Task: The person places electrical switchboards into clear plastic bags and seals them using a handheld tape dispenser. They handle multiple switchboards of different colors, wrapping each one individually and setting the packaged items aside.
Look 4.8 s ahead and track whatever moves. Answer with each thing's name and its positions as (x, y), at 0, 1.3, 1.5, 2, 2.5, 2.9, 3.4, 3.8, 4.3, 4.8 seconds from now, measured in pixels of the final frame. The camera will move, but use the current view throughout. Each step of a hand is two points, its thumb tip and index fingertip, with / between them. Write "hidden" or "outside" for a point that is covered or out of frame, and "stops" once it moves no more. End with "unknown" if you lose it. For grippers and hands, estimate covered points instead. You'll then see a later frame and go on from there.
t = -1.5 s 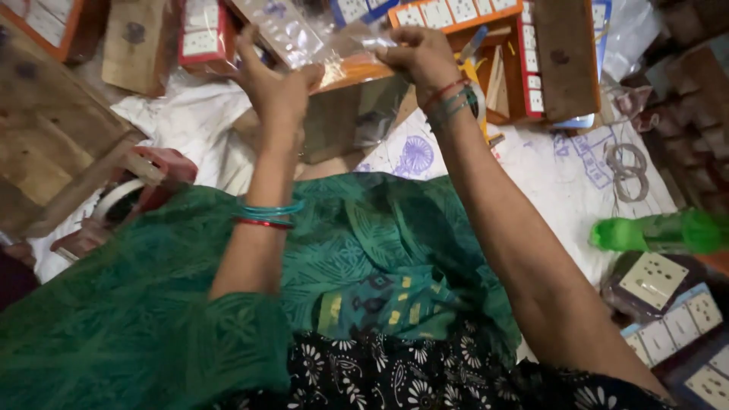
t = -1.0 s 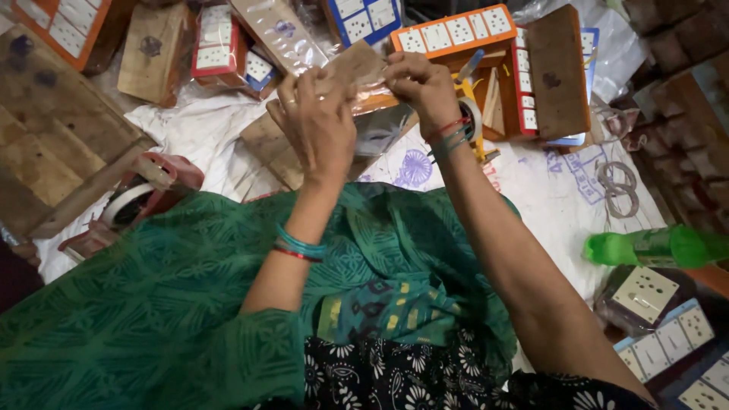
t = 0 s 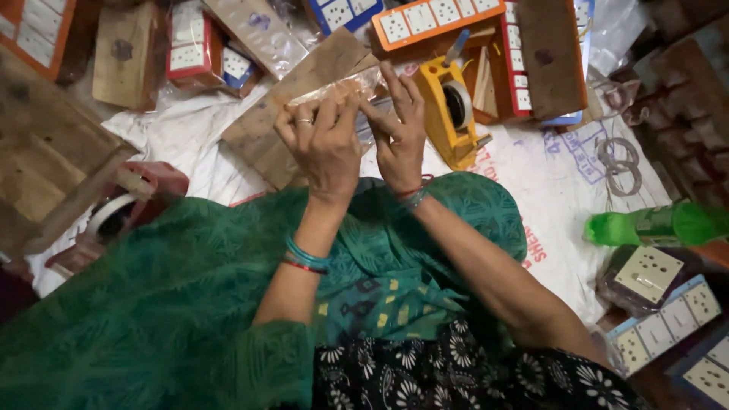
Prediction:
orange switchboard in clear plastic bag: (342, 105) (355, 124) (359, 121) (350, 119) (348, 116) (344, 114) (352, 108) stops
left hand: (349, 111)/(352, 94) (351, 131)/(353, 128) (350, 137)/(356, 131) (342, 133)/(346, 135) (345, 137)/(351, 120) (348, 128)/(349, 122) (349, 127)/(353, 115) (347, 116)/(348, 106) (345, 116)/(349, 119) (346, 114)/(346, 119)
right hand: (374, 126)/(359, 109) (480, 122)/(477, 123) (472, 119)/(472, 122) (478, 160)/(477, 165) (440, 147)/(444, 149) (363, 102)/(377, 94) (364, 131)/(378, 127) (486, 106)/(503, 107) (475, 114)/(475, 117) (475, 157)/(475, 165)

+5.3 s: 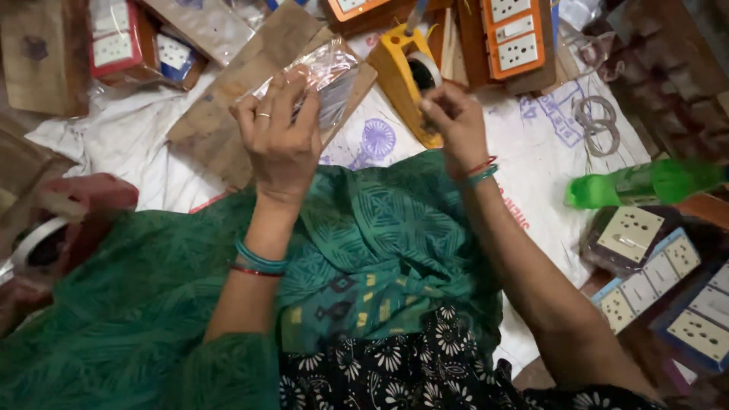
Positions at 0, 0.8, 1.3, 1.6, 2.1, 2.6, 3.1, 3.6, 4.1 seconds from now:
left hand: (308, 106)/(311, 93) (318, 106)/(312, 81) (318, 115)/(301, 70) (308, 129)/(298, 80) (316, 138)/(302, 82) (289, 120)/(280, 64) (301, 125)/(259, 76) (289, 119)/(232, 56) (302, 125)/(306, 94)
right hand: (421, 103)/(423, 107) (324, 99)/(347, 93) (349, 134)/(360, 124) (451, 78)/(461, 73) (440, 88)/(442, 90) (452, 128)/(453, 130) (417, 111)/(417, 113) (308, 101)/(323, 90) (317, 148)/(326, 132)

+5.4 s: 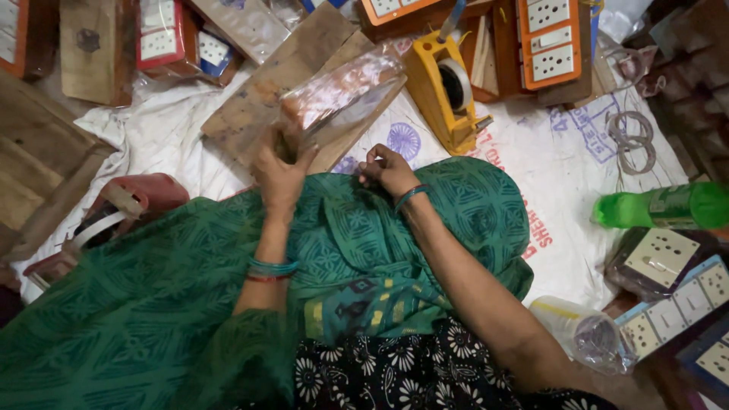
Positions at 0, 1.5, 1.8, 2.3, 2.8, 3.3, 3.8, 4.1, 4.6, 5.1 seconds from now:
orange switchboard in clear plastic bag: (342, 98) (328, 105) (323, 105) (316, 112) (320, 105) (320, 107) (321, 110) (317, 107) (320, 107) (328, 97)
left hand: (321, 141)/(290, 120) (351, 116)/(327, 60) (343, 115)/(305, 44) (330, 120)/(300, 51) (345, 110)/(301, 42) (346, 109)/(343, 69) (347, 123)/(351, 80) (314, 138)/(319, 80) (321, 135)/(310, 91) (333, 127)/(322, 92)
right hand: (358, 163)/(366, 163) (497, 90)/(506, 83) (472, 100)/(472, 102) (487, 141)/(488, 143) (453, 121)/(455, 123) (360, 85)/(377, 77) (353, 121)/(365, 115) (432, 105)/(440, 105) (465, 99)/(466, 103) (478, 140)/(479, 140)

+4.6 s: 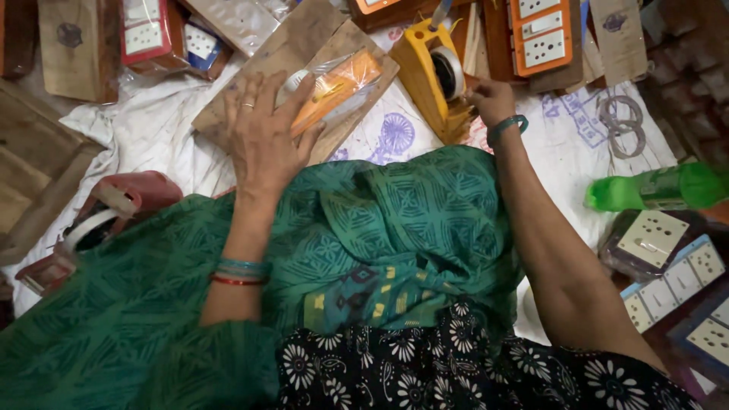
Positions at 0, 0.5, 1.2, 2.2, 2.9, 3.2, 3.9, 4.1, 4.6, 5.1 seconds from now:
orange switchboard in clear plastic bag: (319, 97) (327, 86) (329, 82) (328, 82) (329, 87) (327, 90) (327, 83) (323, 90) (326, 85) (297, 77)
left hand: (320, 126)/(308, 81) (333, 117)/(320, 81) (335, 108)/(289, 63) (331, 120)/(331, 95) (291, 131)/(279, 120) (264, 129)/(241, 126) (303, 128)/(289, 116) (314, 136)/(255, 103) (342, 124)/(295, 80) (307, 106)/(267, 52)
right hand: (461, 88)/(462, 91) (475, 128)/(475, 128) (349, 100)/(350, 101) (353, 113)/(368, 99) (464, 92)/(472, 91) (490, 76)/(498, 71) (492, 122)/(492, 124) (475, 120)/(476, 124) stops

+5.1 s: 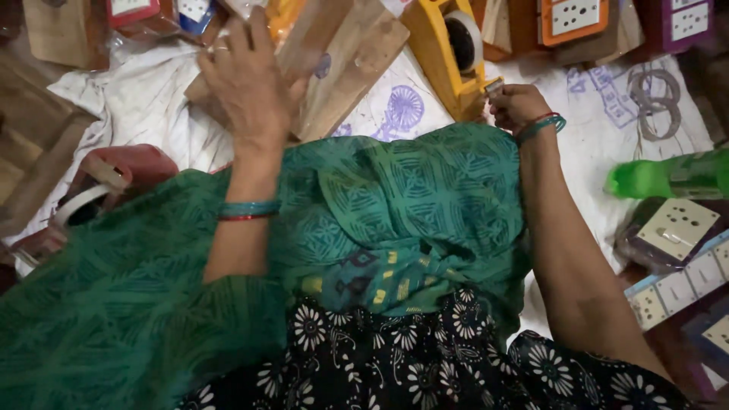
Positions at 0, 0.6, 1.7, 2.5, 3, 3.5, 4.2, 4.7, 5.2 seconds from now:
orange switchboard in clear plastic bag: (294, 40) (336, 56) (304, 54) (327, 45) (325, 54) (356, 60) (299, 112) (298, 90) (295, 93)
left hand: (307, 73)/(260, 10) (300, 95)/(277, 86) (275, 90)/(196, 65) (287, 94)/(282, 76) (287, 94)/(269, 76) (332, 118)/(296, 84) (238, 66)/(239, 68) (235, 90)/(211, 63) (260, 120)/(231, 98)
right hand: (489, 98)/(487, 98) (484, 106)/(482, 107) (286, 42)/(291, 40) (297, 73)/(320, 61) (326, 92)/(334, 74) (340, 114)/(343, 94) (342, 158)/(343, 102) (361, 117)/(349, 74) (514, 50)/(519, 35)

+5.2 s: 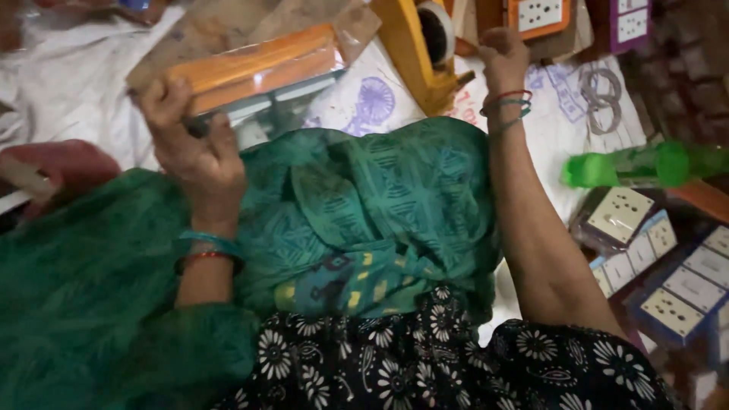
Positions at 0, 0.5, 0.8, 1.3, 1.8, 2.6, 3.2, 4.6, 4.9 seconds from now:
orange switchboard in clear plastic bag: (262, 85) (257, 86) (262, 82) (275, 80) (251, 87) (275, 68) (248, 97) (268, 90) (270, 90)
left hand: (220, 114)/(185, 89) (192, 114)/(184, 92) (198, 113)/(191, 89) (212, 97)/(188, 68) (211, 93)/(156, 64) (256, 115)/(184, 76) (193, 45)/(196, 42) (222, 138)/(211, 118) (218, 144)/(210, 124)
right hand: (478, 46)/(482, 32) (471, 64)/(470, 71) (461, 90)/(462, 98) (457, 82)/(457, 84) (208, 82)/(205, 58) (332, 31)/(342, 2) (294, 153)/(272, 42) (460, 58)/(461, 51) (449, 54)/(448, 58)

